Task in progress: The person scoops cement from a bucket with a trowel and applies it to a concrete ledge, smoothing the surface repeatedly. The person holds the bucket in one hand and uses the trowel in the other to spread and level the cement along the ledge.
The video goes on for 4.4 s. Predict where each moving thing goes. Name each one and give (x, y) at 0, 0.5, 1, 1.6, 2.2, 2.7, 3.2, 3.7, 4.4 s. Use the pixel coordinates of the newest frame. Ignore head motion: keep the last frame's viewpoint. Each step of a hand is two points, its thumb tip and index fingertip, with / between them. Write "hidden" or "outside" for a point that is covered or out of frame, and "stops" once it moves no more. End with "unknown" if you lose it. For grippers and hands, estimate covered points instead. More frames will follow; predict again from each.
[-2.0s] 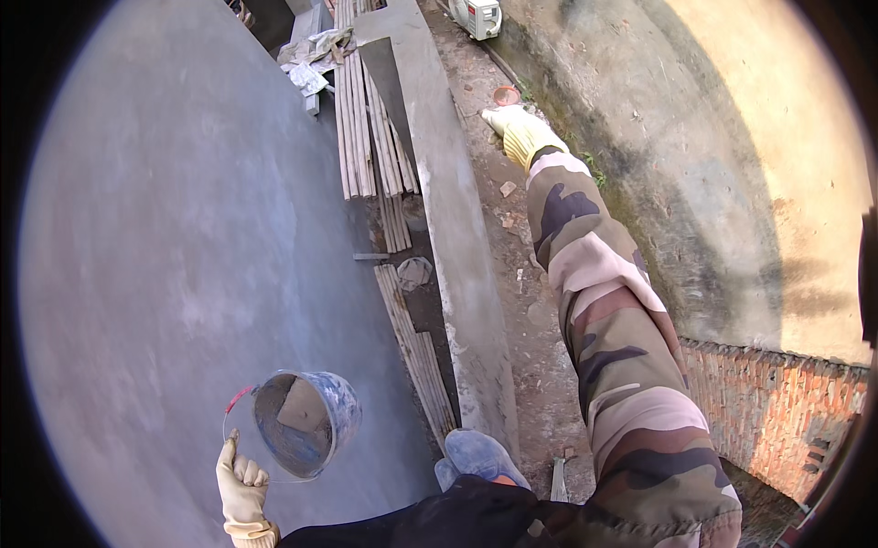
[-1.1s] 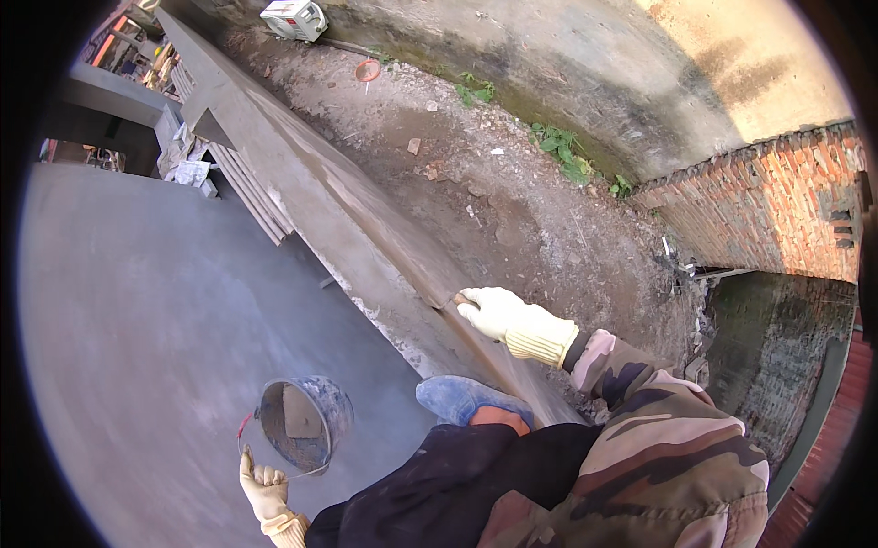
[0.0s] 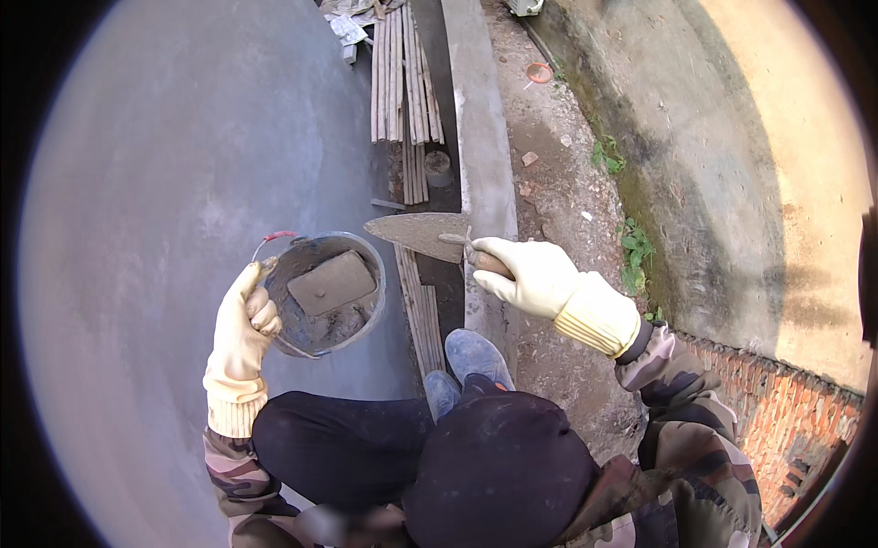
blue-gray bucket with wire handle: (322, 293) (343, 296) (336, 295) (341, 289) (333, 292) (326, 294) (289, 291) (296, 305) (301, 295)
pointed steel trowel: (436, 237) (387, 279) (345, 318) (540, 304) (523, 320) (523, 342) (521, 252) (518, 151) (512, 235)
cement-coated rectangular float: (332, 282) (342, 288) (332, 291) (339, 283) (341, 282) (332, 281) (293, 283) (296, 295) (306, 285)
left hand: (251, 262)/(269, 265) (277, 264)/(297, 264) (286, 265)/(296, 270) (278, 261)/(293, 261) (262, 273)/(275, 269) (236, 278)/(249, 273) (218, 271)/(221, 274) (218, 287)/(222, 290) (228, 274)/(234, 271)
right hand: (484, 276)/(486, 251) (383, 327)/(382, 314) (374, 327)/(377, 321) (557, 351)/(564, 331) (547, 342)/(550, 335) (548, 364)/(547, 358) (546, 269)/(524, 277) (540, 172)/(527, 174) (530, 245)/(518, 255)

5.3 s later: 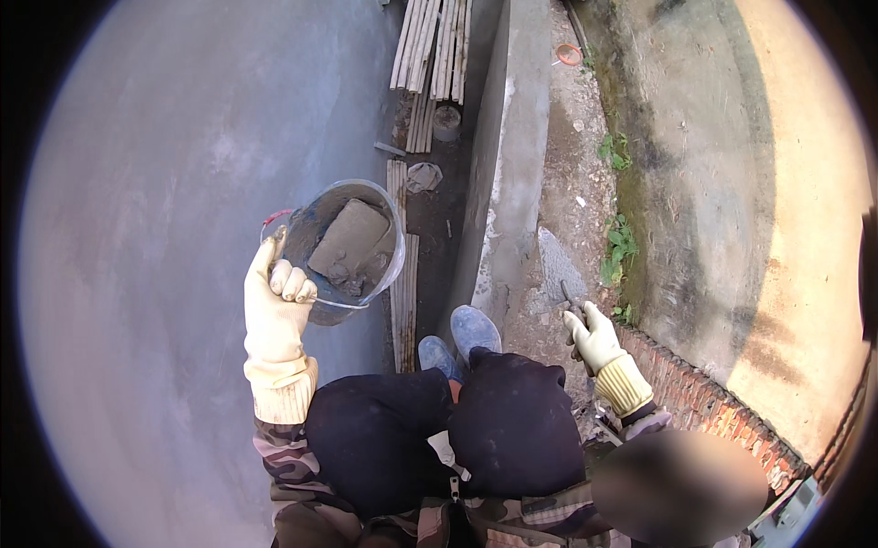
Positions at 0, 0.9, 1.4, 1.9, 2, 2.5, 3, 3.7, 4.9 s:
blue-gray bucket with wire handle: (340, 251) (250, 382) (232, 446) (255, 483) (260, 494) (272, 532) (277, 539) (436, 443) (452, 414)
pointed steel trowel: (562, 274) (625, 308) (680, 249) (673, 215) (640, 225) (601, 420) (584, 506) (573, 452) (579, 399)
cement-coated rectangular float: (348, 240) (249, 372) (226, 434) (245, 471) (250, 483) (265, 524) (277, 536) (443, 435) (484, 388)
left hand: (267, 240)/(279, 233) (242, 372)/(252, 367) (212, 443)/(219, 439) (235, 495)/(241, 485) (243, 503)/(248, 496) (258, 529)/(259, 525) (269, 537)/(271, 533) (455, 455)/(461, 444) (471, 390)/(473, 379)
right hand: (565, 319)/(569, 318) (650, 346)/(648, 327) (711, 286)/(704, 262) (708, 259)/(700, 233) (679, 274)/(674, 244) (620, 467)/(633, 436) (576, 537)/(583, 528) (558, 481)/(561, 472) (556, 420)/(566, 405)

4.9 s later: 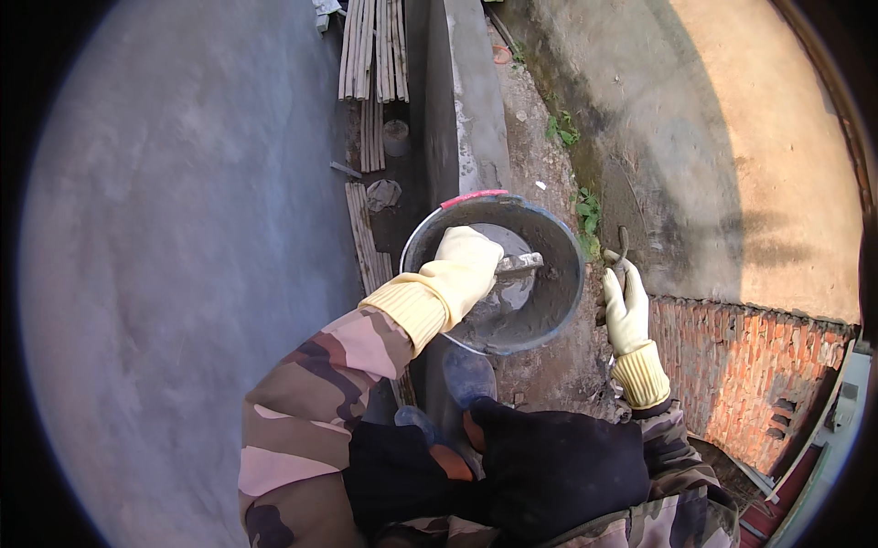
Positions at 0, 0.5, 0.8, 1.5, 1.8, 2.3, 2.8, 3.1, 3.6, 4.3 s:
pointed steel trowel: (620, 236) (525, 246) (522, 235) (506, 294) (511, 287) (508, 274) (505, 260) (503, 252) (499, 272) (505, 276)
cement-coated rectangular float: (505, 264) (467, 229) (469, 233) (272, 196) (268, 476) outside outside hidden hidden hidden
left hand: (489, 273)/(487, 257) (460, 257)/(446, 240) (460, 261)/(442, 249) (279, 249)/(279, 224) (274, 489)/(262, 480) outside (463, 544)/(469, 538) outside (278, 315)/(270, 285) (450, 225)/(455, 217)
right hand: (607, 274)/(609, 257) (586, 280)/(590, 269) (574, 275)/(576, 267) (534, 321)/(541, 306) (535, 305)/(538, 287) (523, 228)/(526, 207) (521, 233)/(518, 215) (530, 260)/(533, 241) (552, 293)/(554, 288) (540, 304)/(552, 289)

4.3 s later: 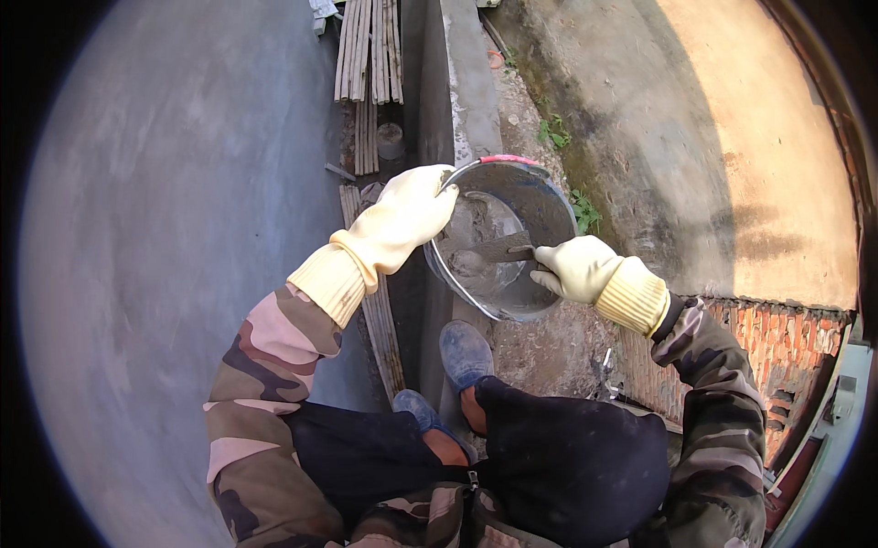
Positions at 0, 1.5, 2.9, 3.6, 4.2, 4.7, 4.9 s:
blue-gray bucket with wire handle: (499, 238) (490, 254) (480, 242) (487, 234) (478, 231) (468, 221) (466, 220)
pointed steel trowel: (505, 249) (494, 282) (494, 279) (509, 264) (488, 274) (506, 243) (503, 240)
left hand: (454, 192)/(457, 188) (454, 219)/(463, 190) (437, 193)/(440, 172) (430, 188)/(428, 160) (412, 186)/(392, 182) (386, 201)/(378, 226) (387, 193)/(391, 219)
right hand: (540, 275)/(551, 262) (504, 300)/(519, 311) (507, 290)/(522, 304) (541, 277)/(553, 268) (525, 281)/(534, 307) (531, 261)/(529, 289) (526, 257)/(525, 284)

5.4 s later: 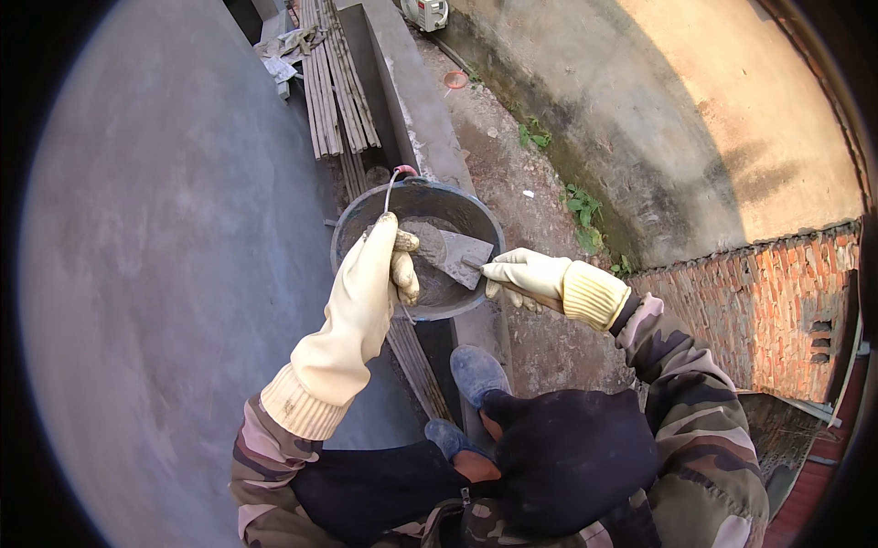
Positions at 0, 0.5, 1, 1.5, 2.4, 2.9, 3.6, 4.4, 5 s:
blue-gray bucket with wire handle: (418, 249) (389, 285) (327, 327) (308, 324) (310, 320) (313, 324) (309, 324) (315, 315) (315, 313)
pointed steel trowel: (461, 258) (433, 284) (487, 192) (483, 182) (468, 176) (469, 225) (463, 193) (498, 203) (450, 152)
left hand: (381, 221)/(406, 248) (304, 244)/(329, 276) (267, 296)/(282, 317) (237, 310)/(250, 330) (241, 311)/(252, 332) (246, 309)/(257, 329) stops
right hand: (486, 268)/(494, 294) (472, 294)/(475, 327) (488, 233)/(495, 235) (509, 199)/(522, 197) (490, 181)/(499, 180) (498, 228)/(506, 224) (482, 198)/(490, 195) (510, 195)/(514, 214) (469, 149)/(476, 151)

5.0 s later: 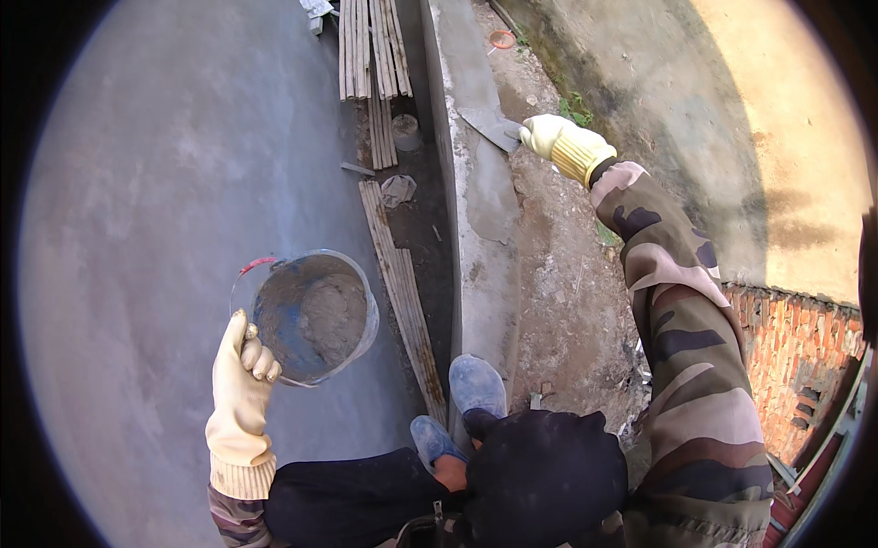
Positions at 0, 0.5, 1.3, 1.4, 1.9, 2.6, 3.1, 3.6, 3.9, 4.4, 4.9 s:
blue-gray bucket with wire handle: (314, 316) (313, 326) (338, 335) (336, 326) (322, 327) (326, 318) (318, 317) (324, 316) (320, 314) (326, 312) (330, 306)
pointed steel trowel: (497, 130) (500, 251) (373, 326) (375, 309) (532, 153) (519, 131) (529, 201) (501, 109) (515, 196) (512, 147) (534, 283)
left hand: (236, 310)/(245, 333) (242, 308)/(254, 334) (298, 297)/(308, 325) (289, 295)/(300, 322) (264, 299)/(275, 327) (260, 305)/(268, 332) (254, 304)/(262, 329) (252, 308)/(259, 335) (251, 305)/(258, 332) (245, 300)/(251, 327) (247, 289)/(252, 316)
right hand: (520, 132)/(526, 135) (530, 246)/(540, 244) (405, 326)/(417, 308) (425, 314)/(437, 301) (524, 194)/(541, 195) (541, 137)/(548, 140) (563, 209)/(567, 206) (524, 117)/(531, 119) (543, 199)/(550, 199) (535, 155)/(524, 171) (557, 279)/(548, 297)

